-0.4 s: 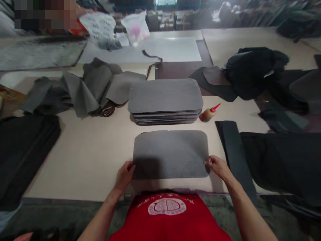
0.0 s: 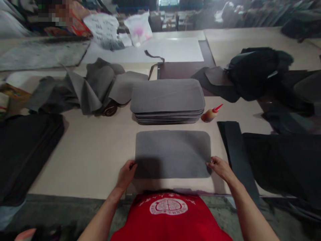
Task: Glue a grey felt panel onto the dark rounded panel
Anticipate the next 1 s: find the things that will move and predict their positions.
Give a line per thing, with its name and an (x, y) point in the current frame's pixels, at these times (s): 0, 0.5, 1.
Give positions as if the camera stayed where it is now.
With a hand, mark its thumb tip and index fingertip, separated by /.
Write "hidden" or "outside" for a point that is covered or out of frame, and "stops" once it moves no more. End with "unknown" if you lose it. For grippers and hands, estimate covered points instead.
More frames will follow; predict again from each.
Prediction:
left hand: (137, 164)/(136, 165) (137, 165)/(136, 164) (150, 158)/(150, 152)
right hand: (209, 163)/(213, 165) (208, 163)/(211, 161) (190, 152)/(191, 147)

